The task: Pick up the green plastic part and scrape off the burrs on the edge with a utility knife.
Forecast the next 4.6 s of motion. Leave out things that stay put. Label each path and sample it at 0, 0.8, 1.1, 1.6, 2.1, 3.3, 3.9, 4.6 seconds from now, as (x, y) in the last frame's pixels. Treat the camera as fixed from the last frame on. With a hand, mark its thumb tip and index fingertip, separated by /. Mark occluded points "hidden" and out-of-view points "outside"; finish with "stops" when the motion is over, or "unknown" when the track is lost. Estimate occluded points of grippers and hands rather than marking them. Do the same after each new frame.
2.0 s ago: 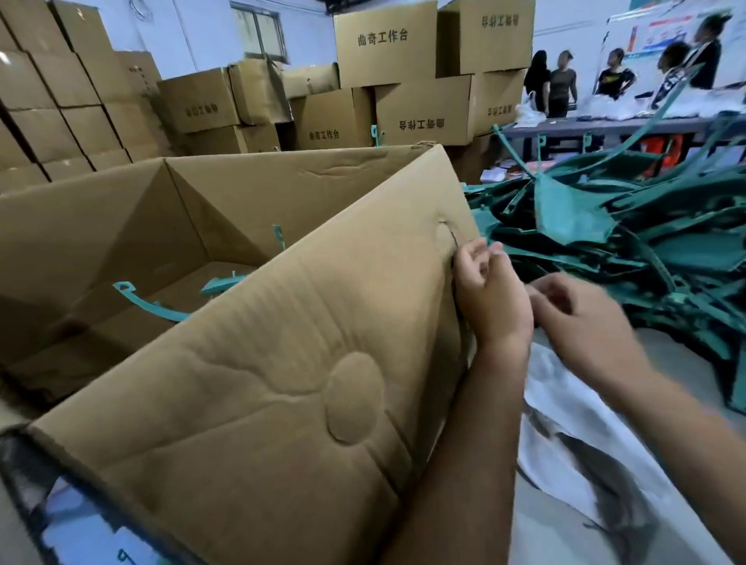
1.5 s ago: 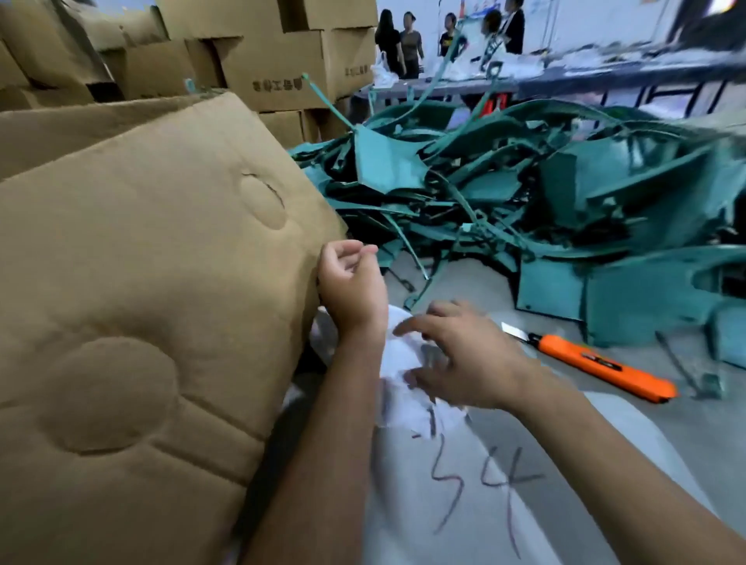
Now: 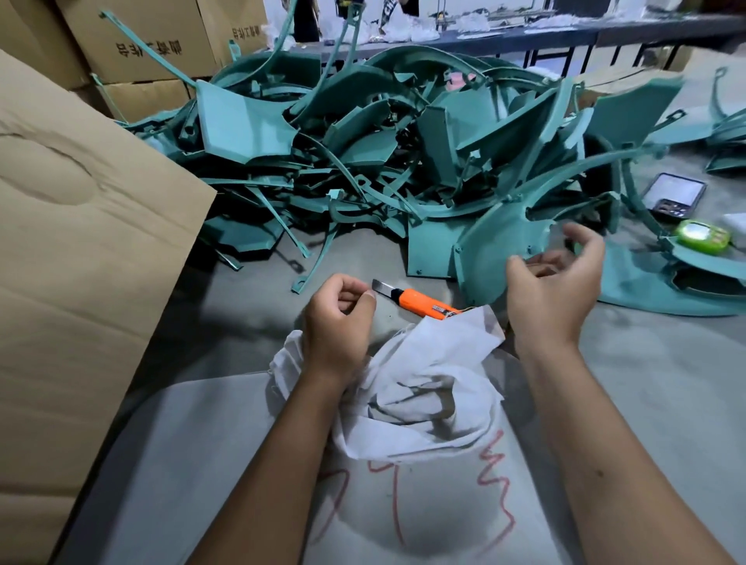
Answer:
green curved plastic part: (501, 245) (318, 249) (292, 249) (321, 267) (337, 269) (343, 291) (355, 307) (356, 304)
white cloth: (410, 390) (410, 390) (388, 432) (396, 456) stops
orange utility knife: (425, 305) (425, 305) (425, 305) (410, 315) (429, 271) (405, 296) (416, 277) (416, 277)
left hand: (365, 295)/(368, 297) (301, 264)/(309, 245) (276, 268)/(283, 241) (310, 266)/(312, 255) (312, 263)/(320, 282) (350, 300)/(376, 308) (399, 332)/(421, 332) (398, 334)/(413, 334)
right hand: (516, 259)/(554, 232) (365, 335)/(360, 296) (379, 379)/(348, 389) (402, 326)/(412, 302) (423, 266)/(439, 295) (397, 287)/(420, 318) (415, 269)/(420, 276) (411, 272)/(417, 281)

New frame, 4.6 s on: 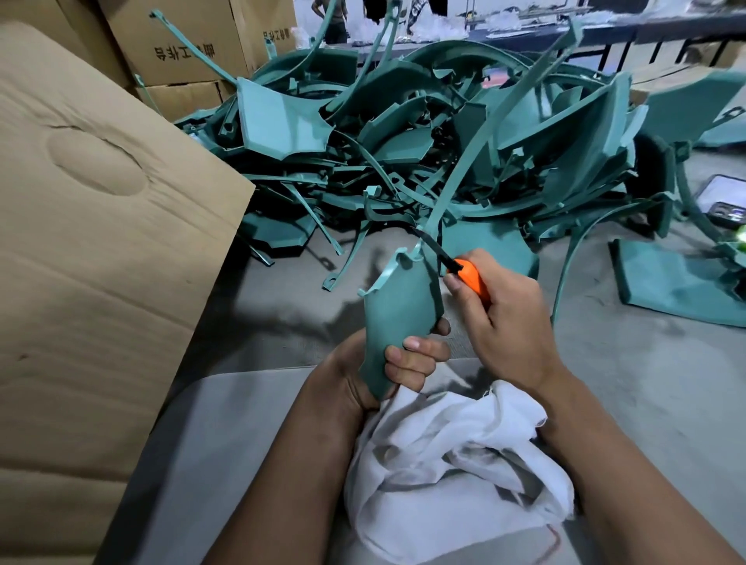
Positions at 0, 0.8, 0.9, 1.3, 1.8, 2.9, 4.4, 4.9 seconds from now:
green curved plastic part: (403, 301) (404, 284) (405, 284) (383, 277) (390, 280) (376, 273) (393, 287) (392, 290)
orange utility knife: (466, 275) (473, 276) (470, 276) (481, 286) (453, 297) (447, 301) (448, 290) (445, 291)
left hand: (441, 334)/(452, 335) (392, 282)/(399, 311) (392, 279)/(400, 311) (376, 278)/(402, 305) (363, 242)/(390, 279) (340, 248)/(372, 267) (390, 290)/(406, 307) (395, 295)/(407, 309)
right hand: (452, 271)/(456, 280) (462, 270)/(471, 285) (457, 274)/(468, 287) (460, 280)/(479, 314) (437, 286)/(452, 325) (436, 290)/(448, 333) (431, 281)/(446, 296) (427, 284)/(442, 303)

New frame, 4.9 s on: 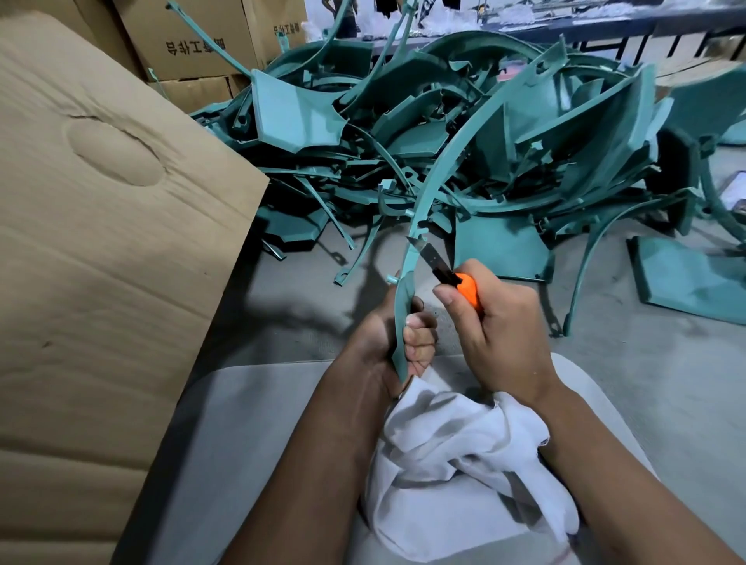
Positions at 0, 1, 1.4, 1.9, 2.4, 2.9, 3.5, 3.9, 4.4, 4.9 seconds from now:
green curved plastic part: (406, 285) (396, 275) (397, 259) (377, 240) (371, 239) (364, 246) (370, 245) (371, 247) (378, 251) (366, 232)
orange utility knife: (463, 287) (440, 308) (484, 279) (474, 272) (443, 297) (458, 287) (446, 299) (444, 303) (457, 287) (455, 312)
left hand: (409, 291)/(422, 304) (410, 303)/(409, 309) (374, 269)/(396, 274) (344, 249)/(353, 252) (343, 257)/(349, 260) (333, 252)/(328, 248) (349, 256)/(357, 255) (350, 259)/(356, 257) (356, 259)/(364, 256) (341, 244)/(350, 243)
right hand: (444, 279)/(458, 299) (415, 302)/(437, 311) (467, 269)/(477, 289) (464, 269)/(472, 271) (427, 299)/(438, 293) (443, 287)/(454, 293) (431, 295)/(434, 305) (428, 300)/(437, 307) (443, 282)/(452, 295) (431, 306)/(441, 328)

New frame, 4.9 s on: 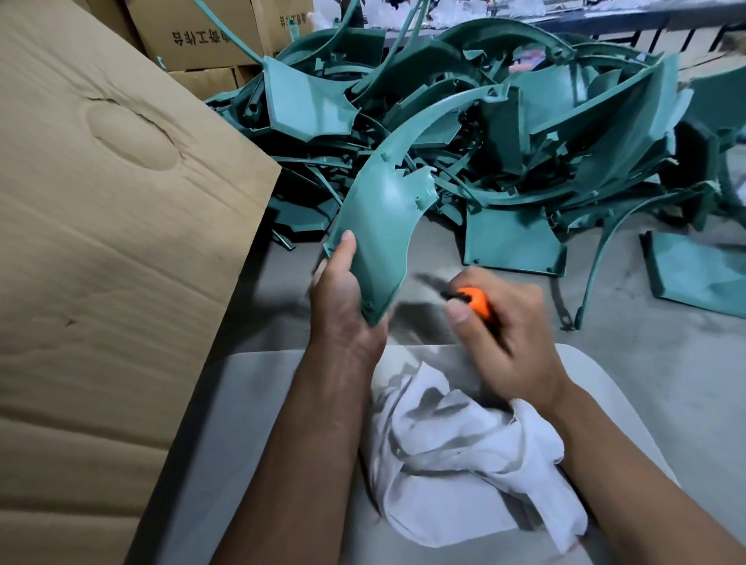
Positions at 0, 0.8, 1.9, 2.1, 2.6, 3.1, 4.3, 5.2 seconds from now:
green curved plastic part: (379, 221) (404, 218) (409, 229) (406, 232) (395, 229) (395, 231) (406, 233) (417, 222)
orange utility knife: (470, 301) (468, 296) (494, 281) (497, 272) (508, 275) (494, 281) (521, 258) (501, 262)
left hand: (353, 233)/(362, 232) (383, 236)/(386, 226) (391, 241)/(398, 227) (387, 242)/(394, 228) (372, 237)/(372, 221) (372, 241)/(369, 223) (379, 232)/(369, 215) (402, 256)/(398, 222)
right hand: (446, 294)/(455, 316) (451, 287)/(467, 310) (476, 269)/(485, 298) (475, 262)/(494, 298) (485, 262)/(505, 295) (471, 268)/(494, 302) (534, 232)/(503, 279) (506, 252)/(501, 296)

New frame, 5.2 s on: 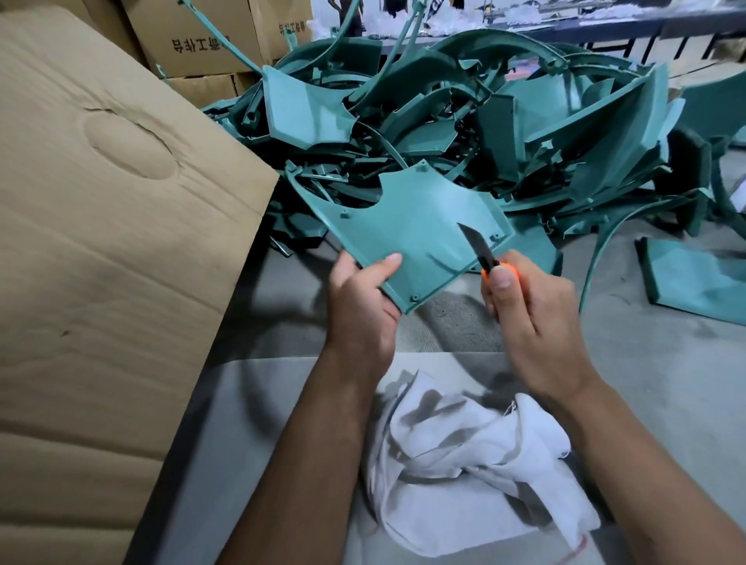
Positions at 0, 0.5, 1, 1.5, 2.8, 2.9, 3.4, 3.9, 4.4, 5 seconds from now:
green curved plastic part: (414, 231) (386, 213) (396, 224) (391, 228) (402, 238) (407, 241) (439, 258) (456, 220) (483, 276) (428, 242)
orange utility knife: (497, 270) (466, 307) (511, 268) (452, 309) (499, 274) (520, 266) (585, 244) (529, 286) (563, 289) (544, 284)
left hand: (399, 264)/(394, 230) (375, 243)/(365, 221) (384, 254)/(374, 229) (383, 255)/(376, 237) (392, 264)/(383, 249) (393, 265)/(384, 252) (429, 278)/(416, 253) (460, 272)/(443, 235) (424, 247)/(449, 284) (436, 263)/(429, 264)
right hand: (502, 261)/(497, 305) (451, 294)/(477, 327) (506, 253)/(520, 298) (436, 301)/(458, 319) (488, 260)/(506, 302) (510, 251)/(529, 299) (571, 224)/(565, 280) (476, 282)/(490, 280) (521, 253)/(541, 276) (542, 240)/(529, 278)

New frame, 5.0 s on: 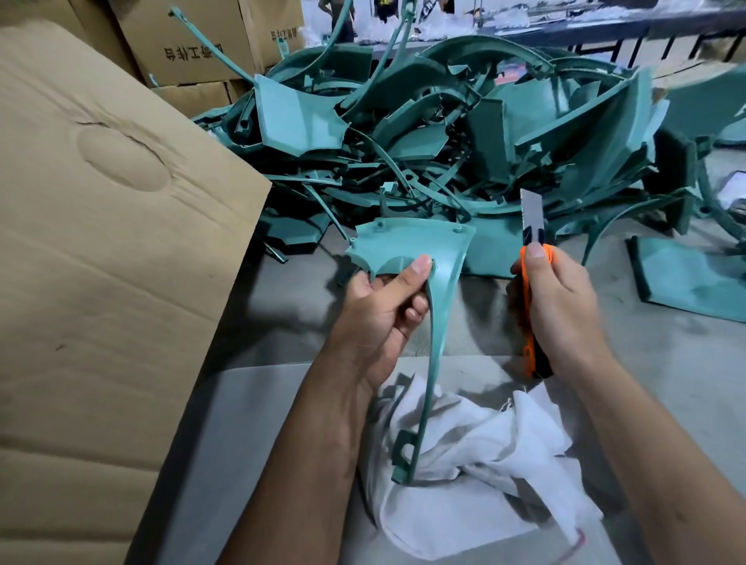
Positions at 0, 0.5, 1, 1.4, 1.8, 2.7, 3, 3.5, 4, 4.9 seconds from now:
green curved plastic part: (420, 247) (424, 247) (411, 246) (403, 244) (418, 246) (406, 242) (418, 239) (421, 240) (421, 238) (419, 246)
orange utility knife: (535, 285) (511, 266) (493, 273) (490, 280) (506, 266) (497, 271) (485, 273) (490, 266) (512, 256) (493, 258)
left hand: (428, 268)/(422, 268) (431, 265)/(432, 261) (418, 262)/(412, 259) (405, 259)/(395, 252) (422, 262)/(421, 259) (408, 255)/(410, 256) (420, 260)/(414, 260) (416, 262)/(413, 260) (412, 259)/(412, 265) (416, 263)/(412, 269)
right hand: (532, 242)/(521, 280) (498, 258)/(518, 290) (477, 268)/(501, 301) (473, 275)/(492, 308) (492, 259)/(510, 291) (489, 261)/(499, 303) (473, 270)/(478, 277) (486, 261)/(493, 288) (511, 251)/(511, 286) (487, 264)/(483, 254)

